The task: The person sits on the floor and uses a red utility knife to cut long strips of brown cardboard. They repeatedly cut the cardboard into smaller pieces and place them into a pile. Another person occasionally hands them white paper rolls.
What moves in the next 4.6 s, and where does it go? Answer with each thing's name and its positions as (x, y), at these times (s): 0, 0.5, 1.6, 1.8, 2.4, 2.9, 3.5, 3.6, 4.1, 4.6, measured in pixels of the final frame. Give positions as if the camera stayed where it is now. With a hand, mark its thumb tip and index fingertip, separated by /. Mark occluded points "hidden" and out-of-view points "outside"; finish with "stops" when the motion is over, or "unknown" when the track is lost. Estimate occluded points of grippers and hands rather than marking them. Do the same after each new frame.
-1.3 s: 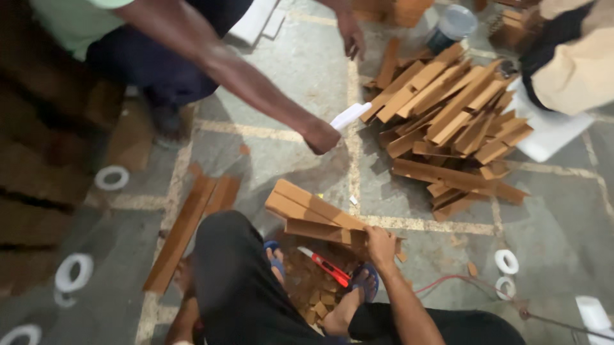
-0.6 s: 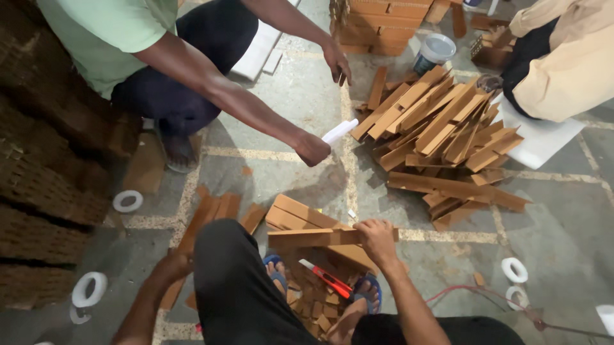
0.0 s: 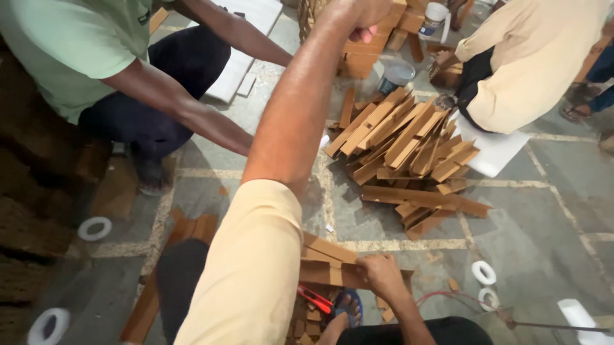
notched brown cardboard strip: (345, 275) (336, 272) (311, 270) (309, 267) (325, 260) (315, 245) (324, 249) (325, 249) (317, 242) (324, 238)
brown cardboard angle strip: (158, 283) (157, 247) (251, 208) (314, 219) (320, 240) (314, 245) (323, 250) (324, 250) (314, 245) (321, 241)
brown cardboard angle strip: hidden hidden hidden hidden (184, 229) (184, 229) (184, 229) (184, 229) (159, 259) (201, 216)
left hand: outside/(382, 20) (171, 265)/(161, 267) (222, 226)/(210, 201) (285, 210)/(276, 203) (300, 239)/(293, 235) (282, 229)/(287, 223) (380, 30)/(370, 25) (372, 36)/(363, 27) (171, 225)/(181, 214) (212, 211)/(209, 214)
right hand: (365, 269)/(361, 266) (358, 269)/(355, 262) (346, 268)/(343, 261) (341, 264)/(341, 259) (348, 262)/(346, 251) (352, 262)/(350, 249) (357, 263)/(363, 243) (356, 261)/(364, 242) (354, 262)/(367, 242) (362, 255)/(386, 248)

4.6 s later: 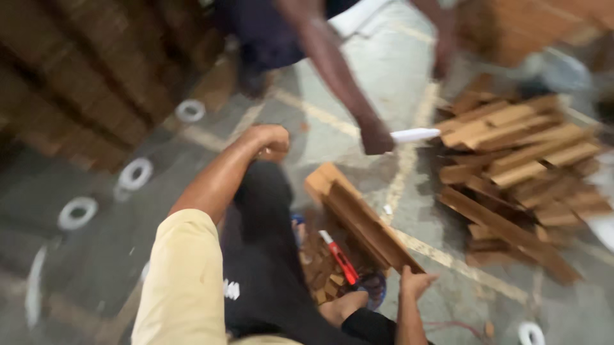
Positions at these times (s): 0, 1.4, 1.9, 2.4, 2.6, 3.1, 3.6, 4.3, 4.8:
red utility knife: (341, 259) (341, 259) (341, 259) (331, 251) (333, 264) (373, 239) (362, 238) (362, 224) (371, 235)
brown cardboard angle strip: (271, 153) (366, 231) (363, 226) stops
left hand: (283, 154)/(280, 155) (328, 188)/(330, 184) (327, 183)/(324, 169) (359, 213)/(360, 212) (356, 211)/(358, 212) (359, 210)/(362, 209) (360, 211)/(362, 210) (359, 213)/(360, 212) (363, 213)/(367, 212)
right hand: (407, 261)/(435, 267) (411, 262)/(419, 263) (413, 262)/(426, 263) (340, 265)/(341, 264) (336, 271)/(343, 269) (364, 247)/(375, 240) (354, 246)/(357, 252) (358, 230)/(364, 234) (362, 241)/(369, 245)

